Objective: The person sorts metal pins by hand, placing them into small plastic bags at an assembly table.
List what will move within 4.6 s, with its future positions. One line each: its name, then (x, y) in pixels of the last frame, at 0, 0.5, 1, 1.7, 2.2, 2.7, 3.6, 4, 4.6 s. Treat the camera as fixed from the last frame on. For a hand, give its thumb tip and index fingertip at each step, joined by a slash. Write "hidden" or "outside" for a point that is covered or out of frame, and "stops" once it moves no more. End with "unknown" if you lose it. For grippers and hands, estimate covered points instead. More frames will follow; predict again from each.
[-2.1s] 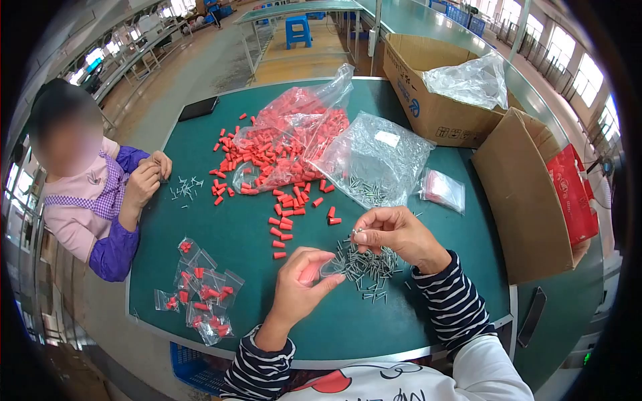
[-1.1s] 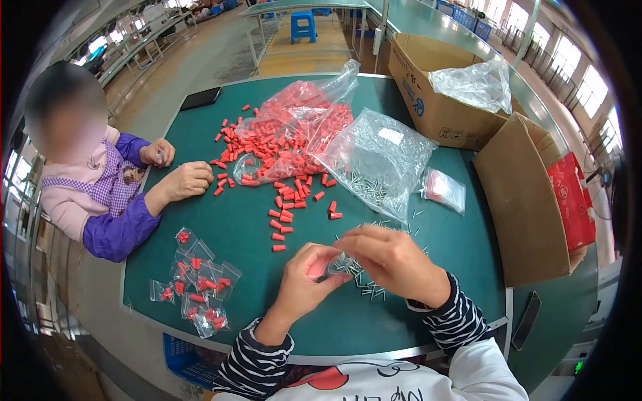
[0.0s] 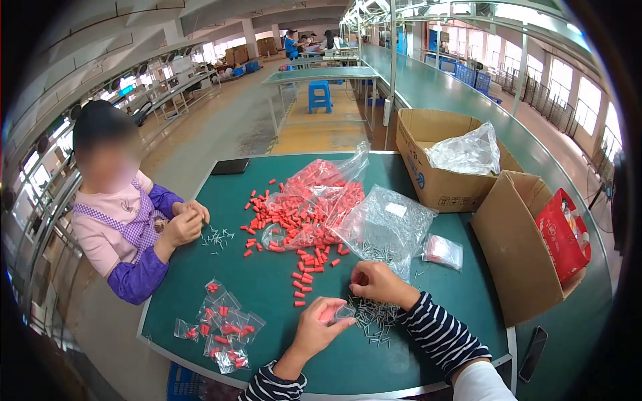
stack of empty zip bags with red strips: (327, 315) (329, 315) (324, 313) (319, 311) (313, 311) (320, 317) (323, 318) (318, 310) (293, 307)
small clear zip bag: (344, 314) (341, 317) (342, 314) (335, 310) (335, 305) (341, 313) (352, 313) (345, 288) (250, 327)
pair of red plastic caps: hidden (345, 307) (356, 293) (338, 307) hidden hidden hidden (343, 294) hidden
left hand: (354, 320)/(343, 304) (353, 320)/(344, 306) (350, 319)/(339, 300) (344, 312)/(335, 294) (336, 306)/(332, 303) (343, 312)/(341, 307) (342, 313)/(339, 309) (334, 302)/(330, 294) (310, 292)/(313, 288)
right hand: (352, 290)/(355, 280) (345, 312)/(343, 308) (355, 299)/(353, 293) (350, 302)/(347, 299) (350, 302)/(349, 299) (355, 309)/(354, 306) (350, 309)/(350, 307) (346, 282)/(349, 280) (329, 299)/(331, 293)

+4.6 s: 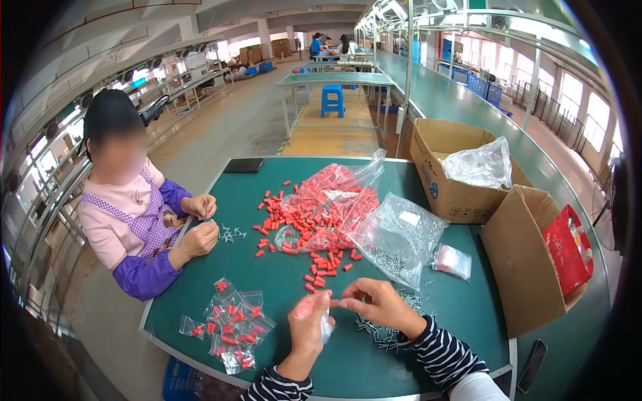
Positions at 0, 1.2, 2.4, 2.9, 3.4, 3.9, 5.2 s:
stack of empty zip bags with red strips: (306, 310) (324, 316) (328, 320) (317, 312) (309, 310) (328, 320) (335, 322)
small clear zip bag: (327, 323) (360, 321) (356, 316) (348, 314) (348, 305) (350, 305) (354, 319)
left hand: (325, 295)/(326, 292) (351, 312)/(350, 305) (347, 315)/(347, 314) (339, 307)/(339, 307) (329, 300)/(331, 300) (344, 309)/(342, 306) (362, 335)/(359, 310)
right hand: (344, 303)/(346, 297) (363, 305)/(364, 301) (361, 315)/(363, 312) (357, 314)/(360, 309) (358, 308)/(356, 301) (361, 317)/(353, 308) (371, 326)/(365, 321)

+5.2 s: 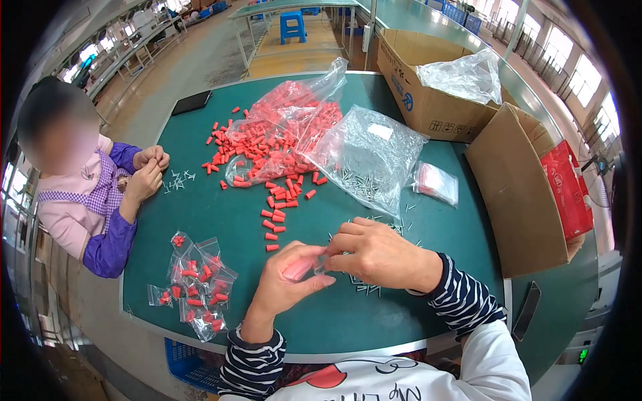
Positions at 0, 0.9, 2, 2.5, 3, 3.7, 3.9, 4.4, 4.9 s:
pair of red plastic caps: (319, 179) (319, 179) (319, 179) (319, 179) hidden hidden hidden (338, 209) (322, 250)
few metal pins: hidden hidden (337, 253) (333, 265) hidden hidden hidden hidden hidden
left hand: (332, 282)/(325, 250) (331, 275)/(320, 248) (338, 275)/(328, 245) (341, 278)/(332, 253) (338, 280)/(326, 252) (338, 276)/(327, 251) (336, 273)/(324, 248) (333, 268)/(315, 239) (329, 262)/(313, 237)
right hand: (342, 271)/(332, 265) (354, 247)/(352, 239) (340, 261)/(334, 254) (334, 222)/(326, 211) (313, 195)/(308, 188) (332, 212)/(324, 204) (336, 212)/(328, 204) (339, 218)/(331, 209) (328, 254)/(317, 241)

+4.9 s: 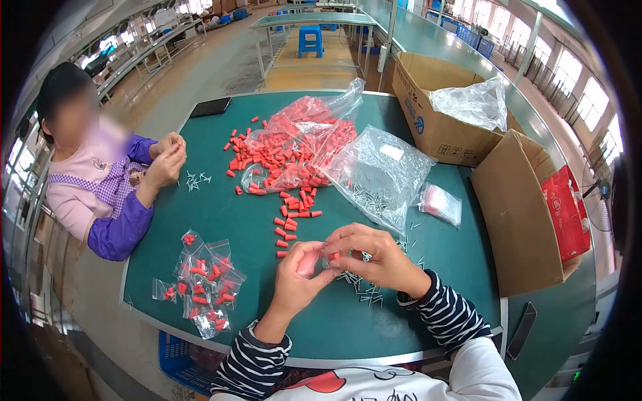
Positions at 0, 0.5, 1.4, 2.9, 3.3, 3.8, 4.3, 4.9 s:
stack of empty zip bags with red strips: (307, 263) (308, 265) (292, 261) (291, 273) (298, 279) (312, 276) (302, 257) (322, 264)
small clear zip bag: (329, 262) (330, 263) (324, 273) (323, 263) (328, 271) (317, 244) (240, 299) (240, 299)
pair of red plastic caps: (334, 257) (331, 264) (330, 278) hidden hidden (326, 250) hidden hidden
left hand: (337, 270)/(323, 246) (337, 273)/(325, 246) (315, 254)/(309, 244) (318, 265)/(312, 261) (325, 270)/(321, 263) (330, 269)/(329, 260) (322, 243)/(328, 239) (339, 247)/(342, 239)
right hand: (338, 261)/(330, 249) (345, 262)/(337, 247) (332, 259)/(331, 244) (339, 258)/(336, 256) (340, 263)/(338, 261) (329, 237)/(324, 219) (345, 260)/(349, 248) (342, 261)/(346, 249)

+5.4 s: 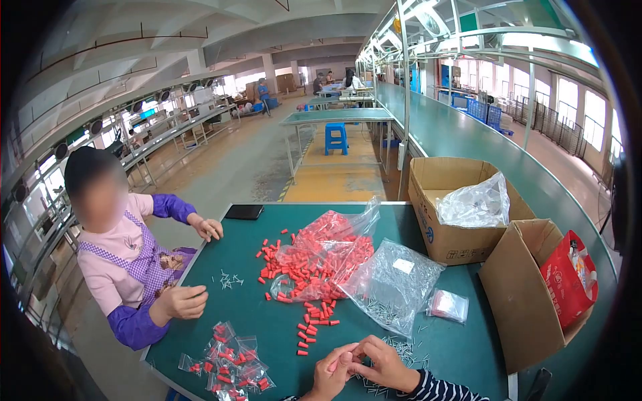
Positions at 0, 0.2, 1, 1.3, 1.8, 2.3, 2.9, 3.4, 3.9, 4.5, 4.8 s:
stack of empty zip bags with red strips: (334, 366) (335, 367) (329, 364) (323, 360) (323, 362) (331, 365) (332, 367) (329, 367) (332, 371) (337, 366) (323, 358)
small clear zip bag: hidden hidden (349, 365) (350, 355) (362, 353) (362, 358) (365, 359) (360, 357) (354, 364) (357, 357) (352, 343)
left hand: (347, 352)/(355, 344) (347, 354)/(354, 345) (341, 352)/(351, 346) (334, 347)/(343, 343) (344, 354)/(347, 346) (356, 360)/(357, 352) (357, 361)/(358, 353) (356, 362)/(352, 356) (359, 366)/(350, 362) (356, 362)/(355, 356) (345, 352)/(341, 350)
right hand: (352, 364)/(355, 356) (352, 365)/(356, 357) (356, 362)/(354, 354) (367, 350)/(364, 343) (371, 348)/(367, 341) (369, 358)/(365, 350) (369, 356)/(368, 352) (366, 357)/(365, 347) (361, 365)/(364, 358) (363, 364)/(363, 360) (361, 359)/(367, 354)

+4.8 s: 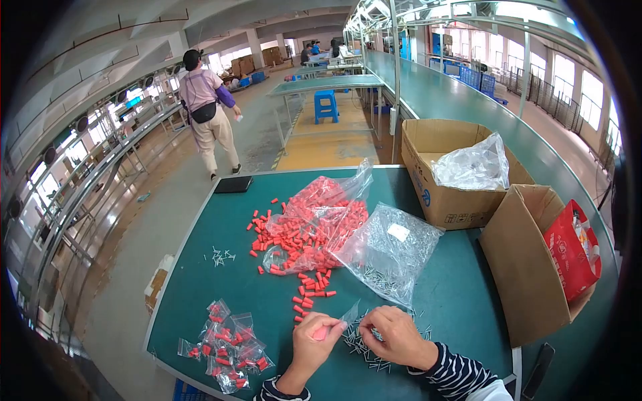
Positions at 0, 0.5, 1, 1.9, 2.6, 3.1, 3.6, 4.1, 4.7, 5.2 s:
stack of empty zip bags with red strips: (320, 333) (331, 342) (328, 340) (339, 347) (333, 342) (315, 332) (319, 332) (324, 335) (332, 338) (333, 338)
small clear zip bag: (349, 316) (351, 321) (353, 328) (358, 338) (355, 338) (339, 327) (342, 327) (346, 329) (354, 333) (354, 334)
few metal pins: hidden hidden hidden hidden hidden hidden hidden (370, 326) (373, 313) (380, 308)
left hand: (342, 326)/(338, 323) (351, 335)/(348, 328) (346, 331)/(343, 327) (364, 356)/(364, 324) (361, 352)/(358, 328) (346, 335)/(337, 314) (348, 335)/(340, 314) (351, 338)/(345, 316) (359, 343)/(353, 321) (361, 343)/(354, 322)
right hand: (360, 333)/(365, 327) (353, 338)/(356, 328) (360, 340)/(351, 330) (376, 349)/(361, 346) (373, 349)/(361, 342) (377, 342)/(373, 328) (377, 337)/(376, 333) (377, 333)/(372, 326) (379, 318)/(374, 310) (384, 307)/(379, 299)

